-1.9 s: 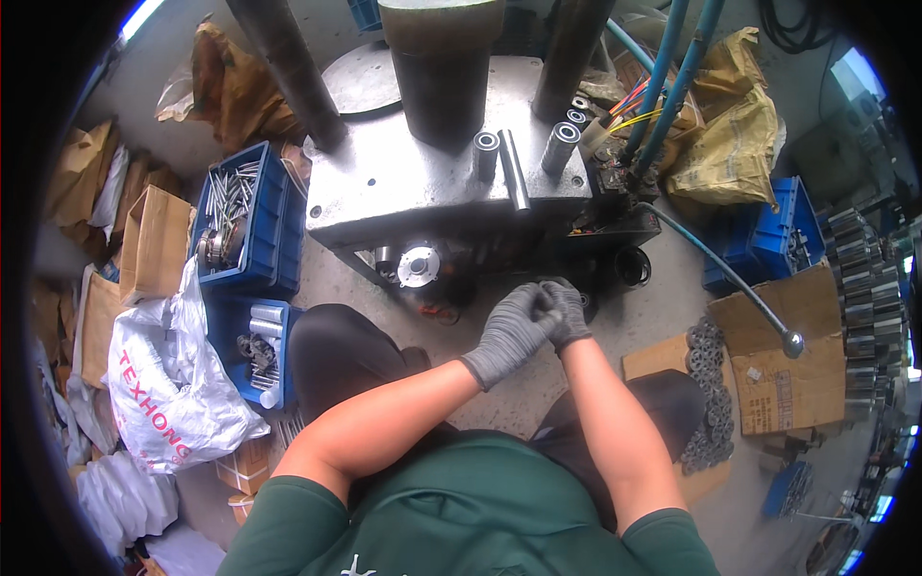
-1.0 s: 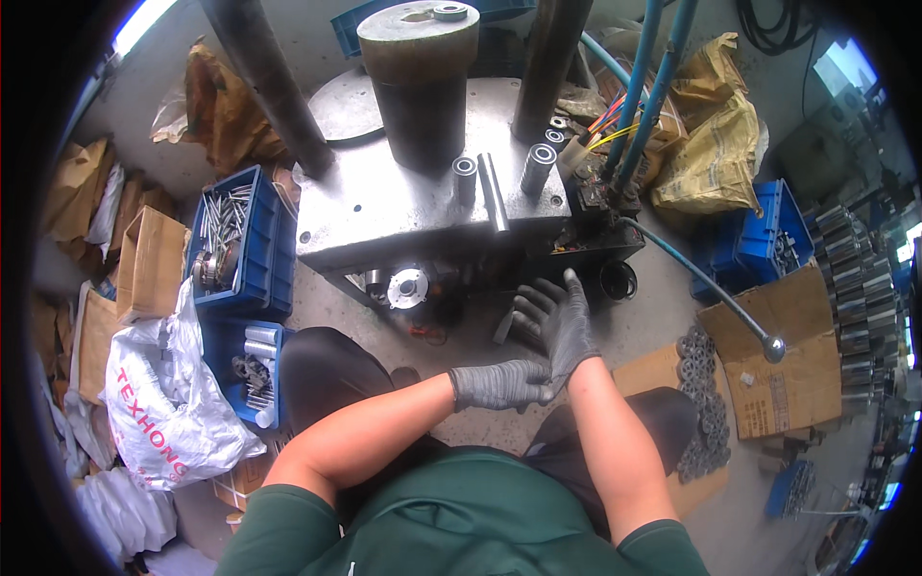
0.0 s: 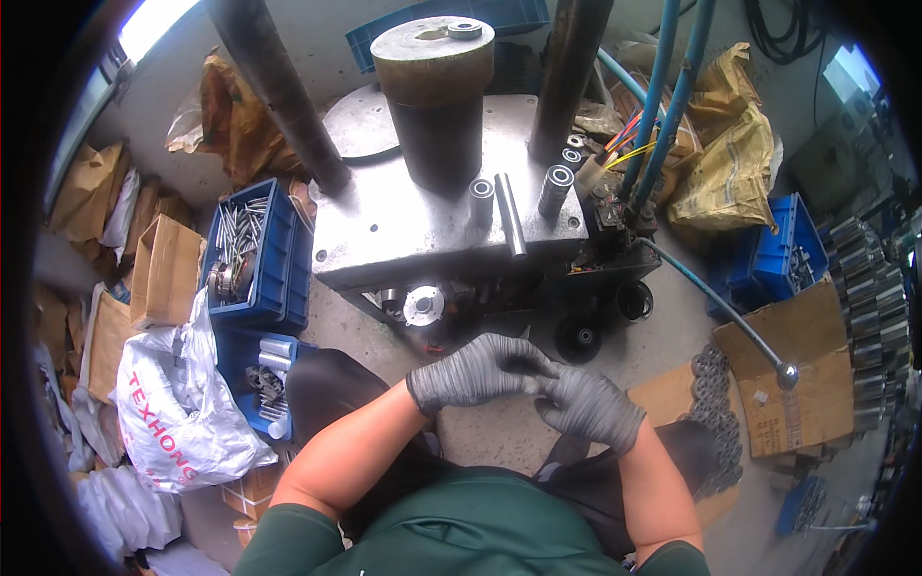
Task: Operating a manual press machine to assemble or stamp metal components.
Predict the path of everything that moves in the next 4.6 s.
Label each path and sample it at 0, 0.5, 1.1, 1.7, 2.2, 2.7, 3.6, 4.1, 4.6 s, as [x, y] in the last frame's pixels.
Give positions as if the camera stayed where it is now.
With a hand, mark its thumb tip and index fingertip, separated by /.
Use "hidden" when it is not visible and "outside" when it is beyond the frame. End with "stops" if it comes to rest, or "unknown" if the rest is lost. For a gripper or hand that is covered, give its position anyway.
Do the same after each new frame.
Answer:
left hand: [537, 393]/[550, 371] [542, 404]/[562, 376] [530, 395]/[537, 372] [536, 384]/[547, 355] [528, 400]/[538, 383] [534, 365]/[542, 342] [551, 360]/[570, 353] [575, 369]/[569, 348] [581, 359]/[575, 340]
right hand: [544, 407]/[533, 386] [537, 402]/[521, 372] [539, 418]/[524, 403] [514, 419]/[507, 413] [521, 440]/[518, 435] [518, 436]/[515, 425] [521, 445]/[508, 427] [558, 349]/[552, 326] [538, 325]/[528, 308]

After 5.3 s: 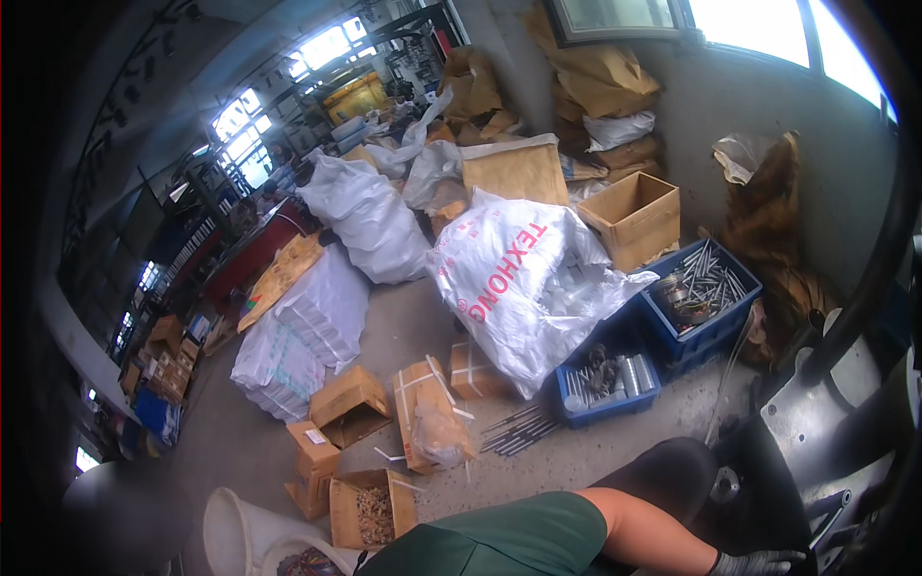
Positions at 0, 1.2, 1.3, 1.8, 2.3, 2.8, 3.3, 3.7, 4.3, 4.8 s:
left hand: [787, 568]/[801, 556] outside/[785, 575] outside outside/[799, 562] [787, 522]/[802, 540] outside/[801, 572] outside [789, 545]/[806, 534] [795, 519]/[806, 551] [795, 546]/[821, 528]
right hand: outside outside/[744, 571] outside/[738, 567] outside outside outside outside outside outside outside

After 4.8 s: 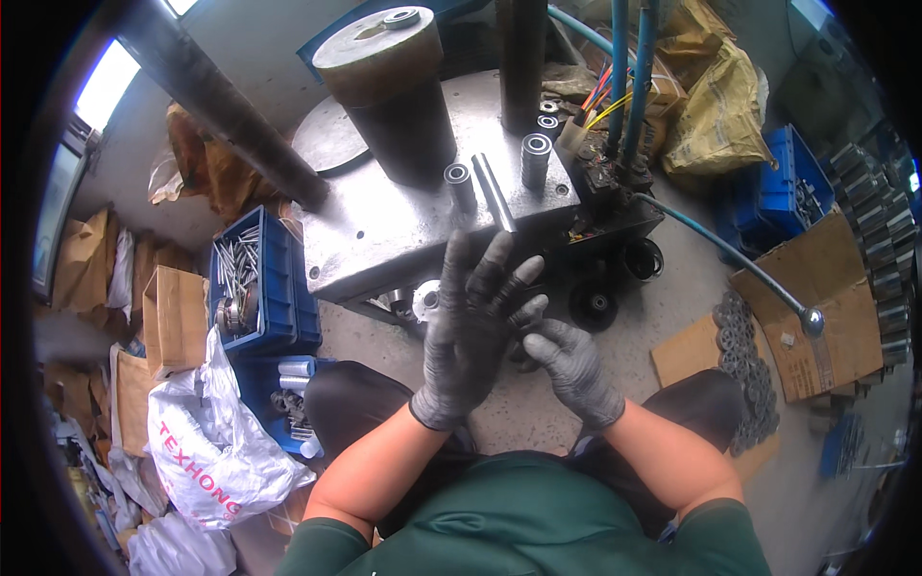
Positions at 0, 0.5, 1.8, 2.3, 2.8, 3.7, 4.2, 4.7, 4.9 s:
left hand: [433, 312]/[465, 232] [491, 348]/[491, 248] [448, 286]/[487, 242] [442, 278]/[515, 255] [445, 288]/[506, 249] [509, 312]/[536, 275] [507, 306]/[537, 272] [509, 321]/[555, 288] [512, 325]/[559, 294]
right hand: [527, 338]/[515, 335] [534, 331]/[528, 342] [567, 305]/[569, 285] [548, 328]/[550, 304] [537, 330]/[537, 308] [579, 282]/[555, 302] [562, 299]/[543, 305] [544, 323]/[530, 324] [550, 319]/[537, 317]

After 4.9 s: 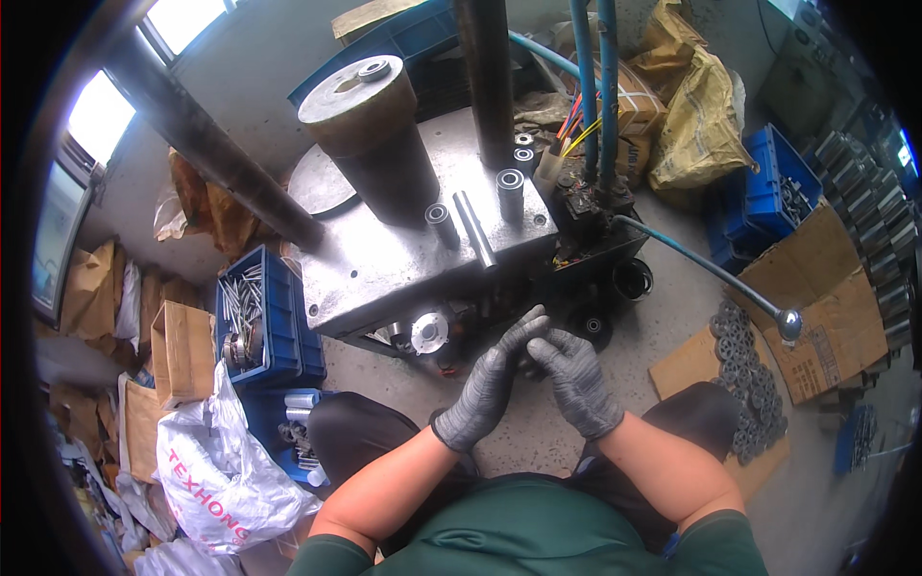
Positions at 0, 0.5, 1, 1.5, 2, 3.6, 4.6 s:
left hand: [494, 352]/[542, 320] [517, 336]/[529, 316] [516, 319]/[516, 319] [430, 294]/[451, 290] [368, 288]/[361, 274] [371, 506]/[365, 504] [280, 302]/[288, 263]
right hand: [534, 344]/[523, 343] [551, 329]/[539, 334] [512, 388]/[514, 374] [493, 399]/[499, 391] [548, 375]/[539, 373] [672, 331]/[670, 332] [509, 199]/[509, 184]

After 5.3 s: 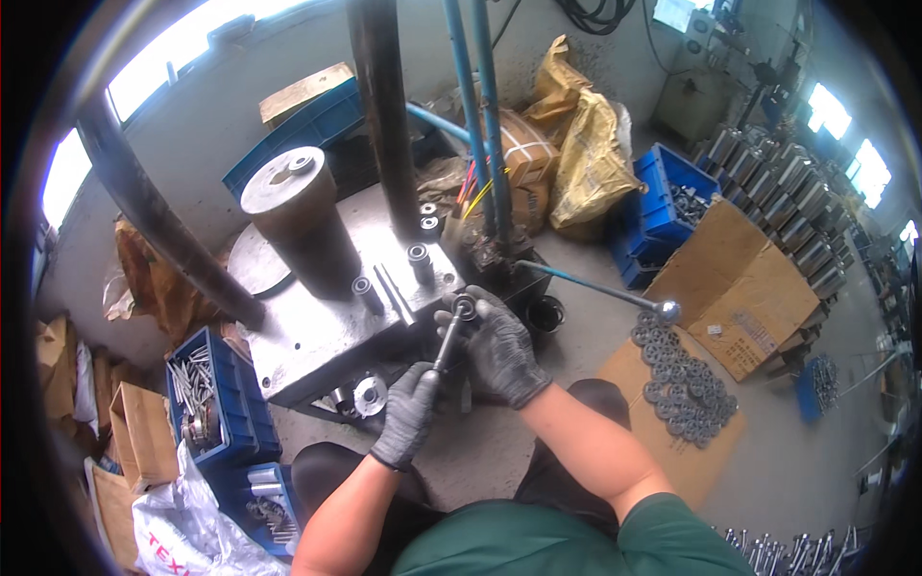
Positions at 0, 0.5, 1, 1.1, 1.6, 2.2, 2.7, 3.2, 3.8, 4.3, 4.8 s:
thin steel shaft: [448, 343] [438, 338] [640, 355] [667, 376] [676, 399] [671, 391] [674, 394] [651, 399] [608, 412] [591, 384] [470, 358]
small ball bearing: [464, 307] [433, 356] hidden hidden hidden hidden hidden hidden hidden hidden [456, 338]
round metal wheel with holes: hidden hidden hidden hidden [662, 391] [662, 391] [662, 391] [657, 389] [635, 401] [592, 397] [481, 381]
left hand: [433, 370]/[441, 371] [430, 380]/[431, 365] [458, 409]/[462, 393] [462, 424]/[465, 408] [445, 437]/[443, 426] [441, 438]/[436, 428] [436, 442]/[431, 432] [432, 441]/[428, 431] [438, 443]/[431, 435] [474, 426]/[469, 413] [488, 374]/[484, 352]
right hand: [480, 300]/[465, 286] [433, 344]/[427, 336] [640, 340]/[637, 349] [671, 352]/[668, 365] [681, 387]/[672, 390] [664, 377]/[662, 380] [661, 381]/[659, 386] [645, 397]/[646, 393] [610, 414]/[621, 404] [594, 404]/[598, 398] [510, 337]/[495, 336]

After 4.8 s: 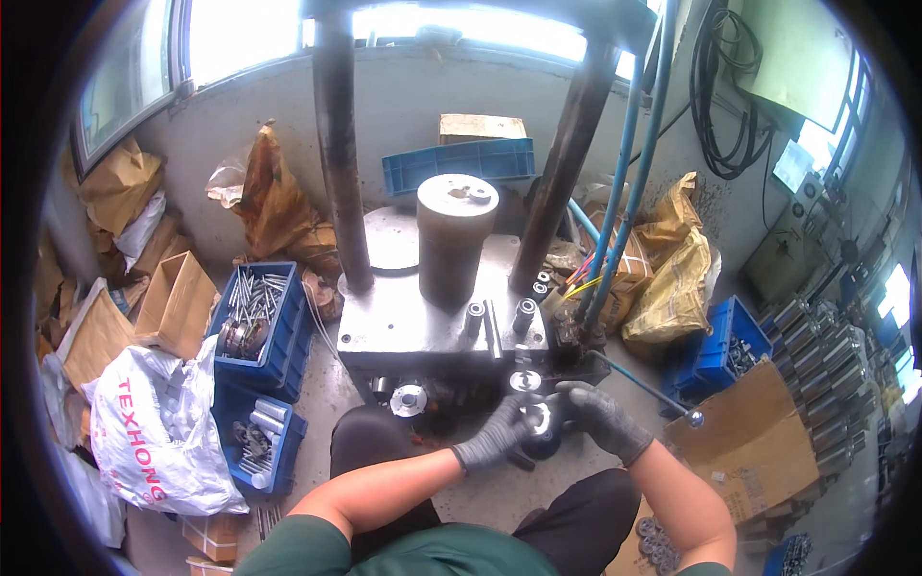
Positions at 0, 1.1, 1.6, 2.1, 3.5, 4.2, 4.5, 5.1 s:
steel tube sleeve: [493, 328] [487, 321] [520, 330] [428, 114] [468, 106] [474, 101] stops
thin steel shaft: [529, 402] [501, 392] [505, 397] [426, 178] hidden hidden hidden hidden
small ball bearing: [526, 382] [499, 373] [509, 369] [428, 149] hidden hidden hidden hidden
round metal wheel with holes: [537, 419] [511, 428] [510, 400] [430, 187] hidden hidden hidden hidden
press lever with ball knob: [645, 386] [629, 374] [629, 374] [627, 373] [621, 410] stops
left hand: [534, 422]/[537, 404] [514, 407]/[518, 419] [516, 392]/[516, 377] [443, 178]/[442, 167] [471, 156]/[463, 137] [474, 153]/[467, 138] [474, 153]/[466, 140] [469, 168]/[466, 138]
right hand: [575, 396]/[558, 393] [644, 410]/[651, 371] [652, 408]/[645, 392] [643, 407]/[640, 396] [616, 472]/[625, 474] [624, 464]/[633, 467] stops

